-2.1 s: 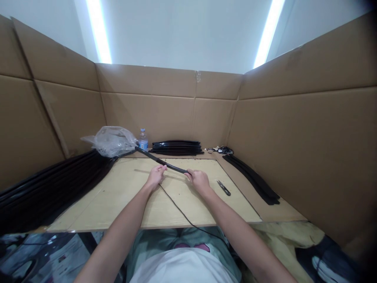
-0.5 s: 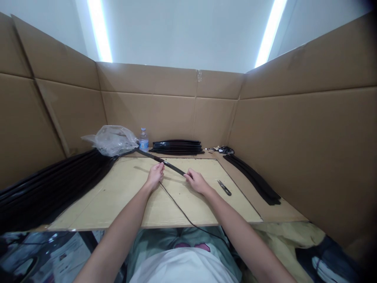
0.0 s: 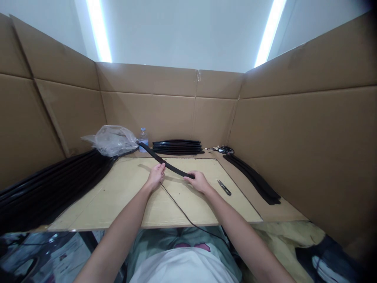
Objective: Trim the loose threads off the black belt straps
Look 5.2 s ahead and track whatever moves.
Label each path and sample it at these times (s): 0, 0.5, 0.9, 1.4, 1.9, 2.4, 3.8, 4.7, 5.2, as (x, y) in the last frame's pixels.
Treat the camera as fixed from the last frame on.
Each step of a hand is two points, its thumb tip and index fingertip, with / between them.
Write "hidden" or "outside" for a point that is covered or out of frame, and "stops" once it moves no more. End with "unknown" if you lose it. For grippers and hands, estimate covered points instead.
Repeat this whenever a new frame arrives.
left hand: (165, 163)/(164, 169) (167, 164)/(165, 171) (167, 165)/(166, 170) (169, 166)/(167, 169) (168, 164)/(166, 170) (169, 165)/(167, 170) (169, 165)/(167, 172) (172, 166)/(170, 169) (170, 162)/(169, 167)
right hand: (185, 177)/(186, 176) (187, 178)/(191, 175) (187, 178)/(189, 176) (185, 176)/(188, 177) (185, 175)/(188, 177) (186, 174)/(188, 176) (187, 174)/(189, 176) (186, 174)/(187, 168) (183, 176)/(186, 175)

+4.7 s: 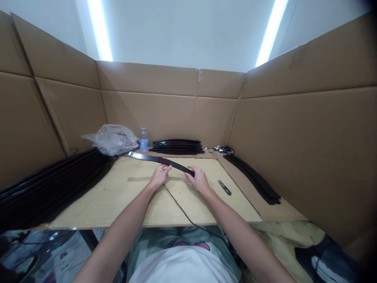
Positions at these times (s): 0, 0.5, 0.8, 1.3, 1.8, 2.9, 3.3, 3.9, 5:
black belt strap: (168, 162) (169, 161) (177, 174) (187, 192) (190, 197) (189, 199) stops
thin dark brown cord: (185, 214) (184, 212) (184, 216) (180, 225) (185, 231) (182, 225) (183, 225) (182, 222) (181, 221)
left hand: (172, 166)/(170, 169) (170, 162)/(169, 167) (176, 174)/(173, 181) (188, 197)/(187, 204) (192, 199)/(191, 206) (186, 194)/(182, 205) (188, 198)/(189, 206) (188, 200)/(185, 199) (187, 200)/(180, 200)
right hand: (186, 173)/(188, 167) (183, 175)/(186, 175) (182, 184)/(181, 182) (192, 192)/(192, 201) (194, 194)/(196, 205) (195, 195)/(195, 204) (195, 196)/(196, 208) (189, 205)/(188, 200) (189, 205)/(185, 203)

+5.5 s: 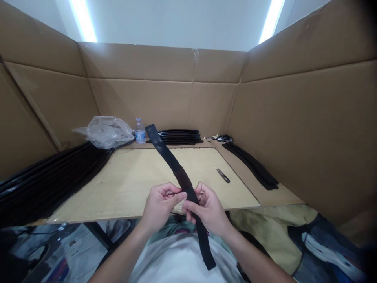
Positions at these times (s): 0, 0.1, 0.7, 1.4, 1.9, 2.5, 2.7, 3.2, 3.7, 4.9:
thin dark brown cord: (178, 214) (178, 214) (178, 213) (178, 215) (178, 213) (176, 194) (180, 213) (178, 214) (178, 215) (180, 213)
right hand: (184, 202)/(195, 198) (186, 198)/(196, 199) (183, 207)/(183, 196) (192, 187)/(194, 200) (184, 200)/(183, 196) (194, 187)/(195, 200) (195, 188)/(195, 200) (183, 209)/(189, 205) (193, 189)/(194, 201) (193, 187)/(194, 199)

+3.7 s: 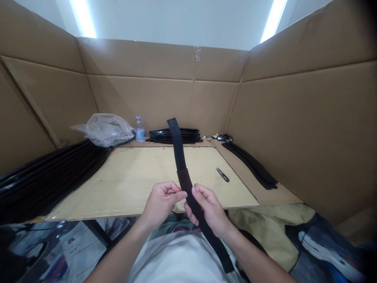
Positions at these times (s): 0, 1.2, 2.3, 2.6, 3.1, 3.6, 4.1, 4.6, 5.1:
thin dark brown cord: (178, 214) (180, 211) (180, 195) (180, 195) (181, 211) stops
left hand: (187, 192)/(177, 198) (186, 188)/(179, 196) (192, 194)/(187, 201) (192, 194)/(188, 199) (189, 189)/(186, 195) (187, 189)/(181, 192) (185, 188)/(181, 194) stops
right hand: (193, 188)/(193, 200) (193, 186)/(194, 198) (191, 187)/(197, 197) (191, 186)/(196, 197) (193, 185)/(194, 195) (187, 197)/(186, 188) (192, 189)/(194, 192) (182, 208)/(185, 196) (193, 184)/(193, 195)

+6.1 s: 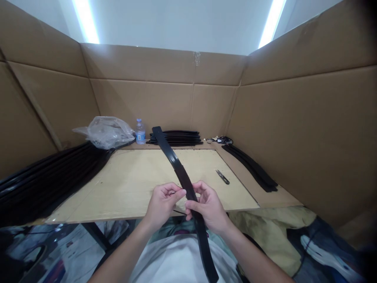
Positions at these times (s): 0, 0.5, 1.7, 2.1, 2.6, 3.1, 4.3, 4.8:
right hand: (185, 203)/(191, 191) (191, 196)/(189, 186) (187, 197)/(183, 183) (189, 195)/(192, 195) (188, 196)/(185, 187) (185, 204)/(193, 201) (184, 203)/(188, 197) (189, 196)/(188, 191)

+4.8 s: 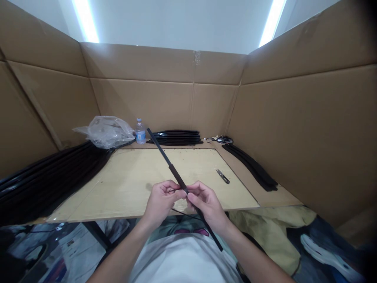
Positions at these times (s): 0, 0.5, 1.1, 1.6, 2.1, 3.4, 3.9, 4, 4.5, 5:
black belt strap: (185, 189) (189, 192) (185, 189) (187, 189) (185, 184) (175, 161) (174, 165) (174, 165) (172, 166) (173, 161)
thin dark brown cord: (180, 211) (179, 212) (179, 212) (179, 211) (180, 209) (186, 201) stops
left hand: (187, 191)/(180, 193) (188, 192)/(179, 198) (185, 188)/(179, 192) (185, 188)/(180, 194) (180, 180)/(175, 187) (174, 162)/(173, 163) (173, 169)/(173, 164) (172, 168)/(171, 165) (172, 165)/(172, 161) (173, 163)/(173, 161)
right hand: (189, 195)/(188, 190) (185, 203)/(192, 197) (189, 190)/(185, 186) (184, 196)/(187, 194) (190, 180)/(188, 186) (174, 166)/(176, 167) (175, 172)/(180, 169) (175, 173)/(180, 169) (173, 175)/(178, 172) (173, 168)/(180, 165)

